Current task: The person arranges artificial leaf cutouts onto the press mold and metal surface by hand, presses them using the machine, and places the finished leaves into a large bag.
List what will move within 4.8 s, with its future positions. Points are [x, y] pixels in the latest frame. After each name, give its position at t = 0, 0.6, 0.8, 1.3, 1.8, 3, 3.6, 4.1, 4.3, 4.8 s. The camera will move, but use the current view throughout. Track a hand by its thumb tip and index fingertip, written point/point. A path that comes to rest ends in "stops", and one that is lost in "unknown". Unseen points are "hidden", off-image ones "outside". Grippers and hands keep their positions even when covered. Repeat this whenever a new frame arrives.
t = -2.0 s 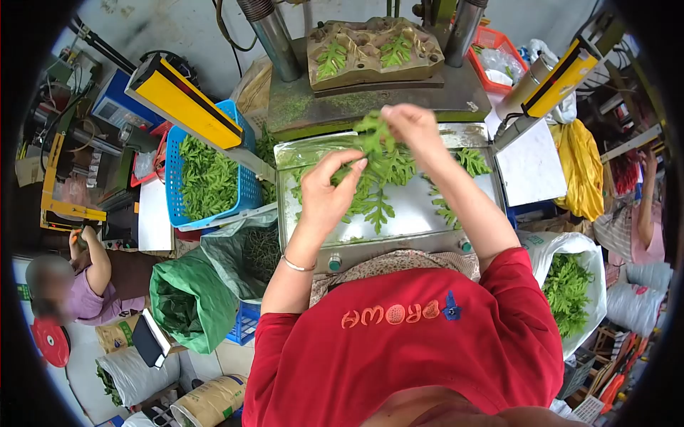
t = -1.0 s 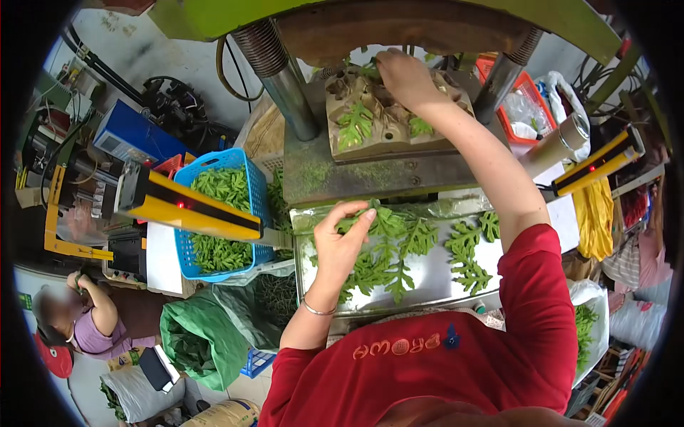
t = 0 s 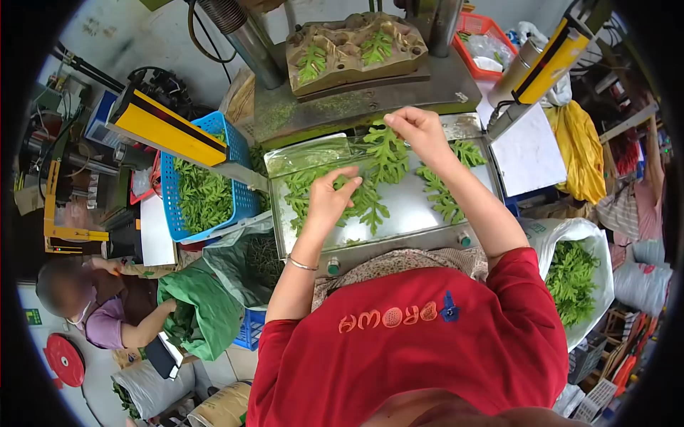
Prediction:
small bunch of green leaf cutouts: [344, 185] [335, 146] [333, 132] [329, 131] [309, 148] [286, 146] [279, 146] [308, 155] [307, 146] [283, 150]
green leaf cutout: [385, 144] [378, 70] outside hidden hidden hidden [366, 19] stops
green leaf cutout: hidden hidden hidden hidden [343, 82] [310, 39] [302, 39] stops
left hand: [358, 184]/[356, 177] [350, 135]/[353, 132] [342, 127]/[348, 121] [333, 119]/[344, 116] [328, 139]/[331, 134] [299, 143]/[302, 134] [280, 136]/[289, 130] [323, 143]/[331, 138] [313, 134]/[323, 129] [290, 137]/[293, 136]
right hand: [390, 122]/[388, 127] [392, 66]/[391, 68] outside [401, 16]/[395, 13] [351, 56]/[356, 64] [312, 31]/[322, 38] [299, 29]/[300, 24] [353, 43]/[351, 43] [341, 38]/[343, 35] [321, 119]/[316, 110]

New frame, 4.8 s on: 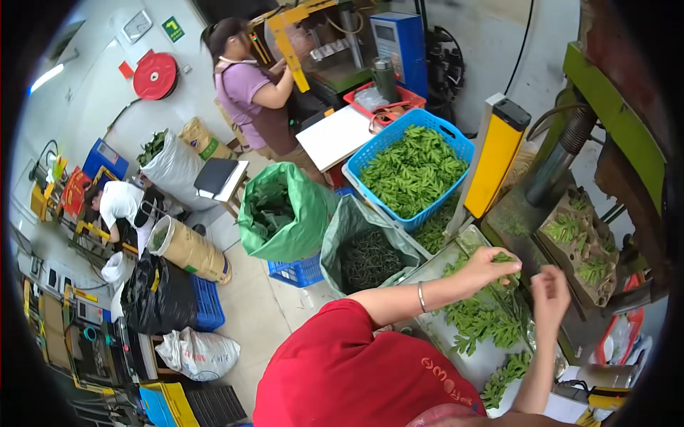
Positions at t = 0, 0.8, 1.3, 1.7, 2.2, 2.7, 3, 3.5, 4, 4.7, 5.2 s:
small bunch of green leaf cutouts: [503, 262] [528, 305] [540, 276] [623, 234] [619, 236] [579, 209] [584, 251] [413, 320] [402, 322] [436, 326] [508, 334]
green leaf cutout: hidden [594, 306] [608, 284] [609, 284] [609, 284] hidden hidden hidden hidden hidden hidden
green leaf sprig with stem: hidden hidden hidden hidden hidden [605, 220] [602, 246] [489, 386] [490, 384] [494, 380] [498, 364]
left hand: [516, 264]/[517, 263] [538, 302]/[544, 298] [554, 276]/[559, 279] [633, 241]/[632, 239] [625, 245]/[624, 248] [587, 221]/[588, 219] [591, 264]/[591, 266] [419, 334]/[416, 329] [408, 334]/[403, 330] [444, 338]/[450, 330] [514, 349]/[516, 346]
right hand: [538, 279]/[542, 270] [601, 317]/[600, 316] [616, 284]/[616, 281] [616, 304]/[618, 297] [602, 286]/[600, 279] [631, 241]/[633, 230] [633, 231]/[631, 226] [489, 401]/[494, 400] [483, 399]/[487, 397] [498, 399]/[501, 396] [540, 388]/[550, 376]

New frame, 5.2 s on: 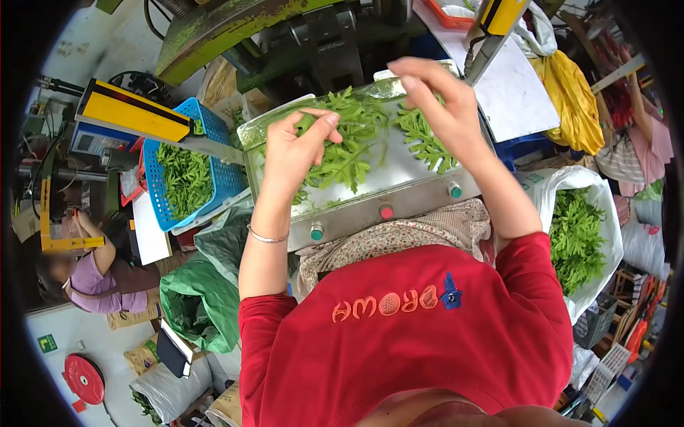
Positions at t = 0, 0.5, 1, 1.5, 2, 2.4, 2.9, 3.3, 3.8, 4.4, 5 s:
small bunch of green leaf cutouts: [306, 124] [288, 128] hidden hidden hidden hidden hidden hidden hidden hidden hidden
stack of green leaf cutouts: [433, 152] [433, 152] [433, 152] [433, 152] [433, 152] [433, 152] [428, 152] [390, 129] [334, 109] [308, 109] [320, 113]
green leaf sprig with stem: [347, 144] [402, 160] [405, 149] [398, 195] hidden hidden hidden hidden hidden hidden hidden
green leaf cutout: hidden hidden hidden hidden hidden hidden hidden hidden hidden [400, 119] [299, 24]
left hand: [330, 119]/[333, 116] [315, 125]/[319, 123] [291, 132]/[282, 99] [353, 205]/[361, 197] [236, 232]/[237, 233] [280, 175]/[279, 170] [404, 156]/[405, 149] [381, 134]/[383, 117] [339, 103]/[339, 102] [289, 89]/[291, 90] [300, 92]/[302, 92]
right hand: [404, 88]/[394, 72] [367, 163]/[357, 164] [379, 137]/[371, 144] [382, 209]/[385, 210] [608, 172]/[612, 169] [492, 150]/[492, 133] [452, 162]/[453, 154] [400, 131]/[395, 119] [348, 85]/[347, 80] [372, 100]/[377, 98] outside

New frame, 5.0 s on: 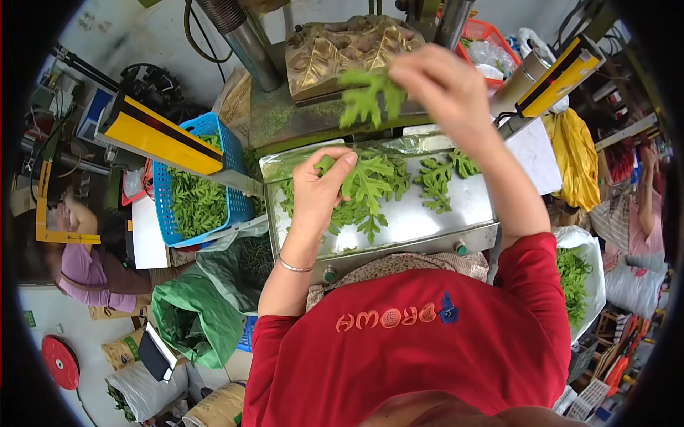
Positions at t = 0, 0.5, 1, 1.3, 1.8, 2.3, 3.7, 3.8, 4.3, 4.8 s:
stack of green leaf cutouts: [361, 176] [354, 165] [344, 166] [327, 177] [329, 170] [298, 139] [323, 143] [326, 144] [317, 137] [359, 135]
green leaf cutout: [372, 96] [376, 55] stops
green leaf cutout: hidden hidden [353, 170] [343, 174] [310, 69] stops
green leaf cutout: hidden hidden hidden hidden hidden hidden [336, 58] [329, 24] [325, 23] hidden
left hand: [350, 156]/[350, 155] [346, 148]/[347, 146] [333, 149]/[334, 146] [321, 164]/[322, 160] [315, 155]/[316, 154] [289, 132]/[289, 129] [323, 132]/[321, 126] [322, 138]/[319, 132] [308, 129]/[305, 126] [341, 158]/[339, 150]
right hand: [398, 76]/[392, 70] [388, 40]/[386, 33] [359, 126]/[358, 123] [337, 145]/[337, 139] [318, 49]/[318, 47] [311, 76]/[311, 72] [347, 50]/[343, 47] [344, 17]/[338, 12] [339, 22]/[333, 18] [371, 99]/[368, 113]

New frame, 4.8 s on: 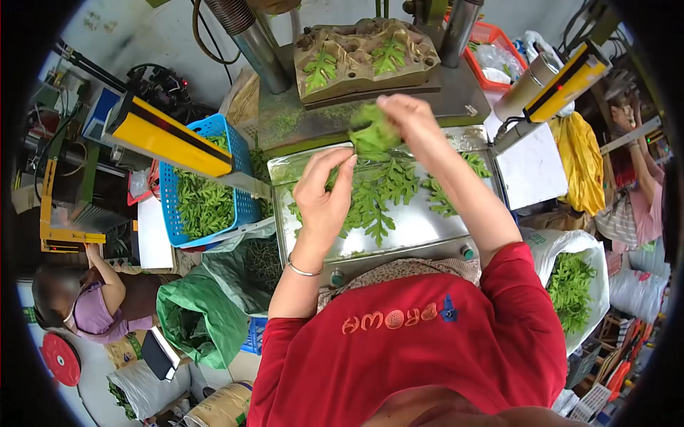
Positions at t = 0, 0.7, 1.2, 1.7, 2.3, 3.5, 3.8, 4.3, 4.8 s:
stack of green leaf cutouts: [369, 139] [366, 178] [366, 165] [354, 136] [349, 158] [309, 161] [299, 142] [324, 167] [326, 154]
green leaf cutout: [373, 125] [383, 149] [410, 13] [375, 17] hidden hidden [377, 26] stops
green leaf cutout: hidden hidden hidden hidden [375, 145] [321, 51] [308, 37] stops
green leaf cutout: hidden hidden hidden hidden hidden hidden hidden [340, 172] [365, 59]
left hand: [352, 163]/[350, 155] [385, 176]/[382, 168] [385, 162]/[386, 152] [363, 127]/[370, 125] [356, 154]/[364, 150] [319, 154]/[324, 147] [303, 132]/[315, 126] [336, 159]/[340, 154] [323, 141]/[336, 134]
right hand: [381, 103]/[379, 117] [395, 147]/[391, 148] [426, 12]/[423, 8] [411, 28]/[405, 26] [378, 122]/[388, 121] [339, 37]/[342, 46] [313, 30]/[320, 29] [338, 154]/[333, 147] [359, 43]/[359, 41]

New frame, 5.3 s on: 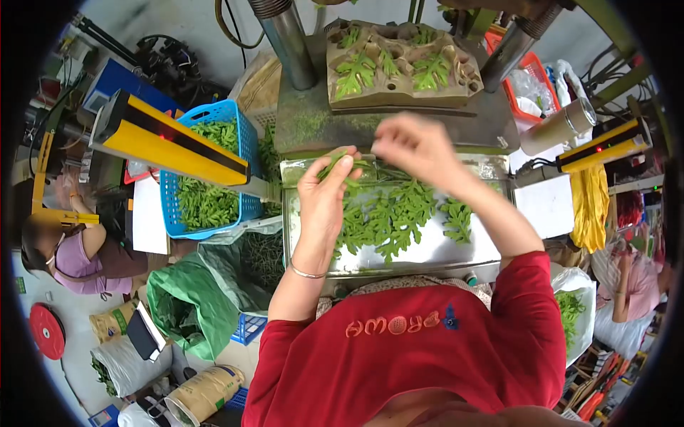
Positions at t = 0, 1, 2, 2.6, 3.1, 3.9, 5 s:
stack of green leaf cutouts: [340, 168] [363, 157] [378, 73] [370, 174] [324, 291] [327, 291] [342, 238]
green leaf sprig with stem: hidden hidden [417, 39] [418, 90] [456, 245] [449, 237] [456, 282]
left hand: [345, 158]/[346, 148] [376, 147]/[387, 136] [397, 73]/[403, 73] [395, 174]/[398, 162] [338, 295]/[331, 296] [342, 292]/[335, 290] [374, 233]/[378, 230]
right hand: [383, 147]/[378, 139] [477, 56]/[474, 51] [462, 17]/[451, 8] [476, 103]/[468, 96] [469, 267]/[469, 265] [463, 258]/[464, 252] [432, 271]/[423, 263]

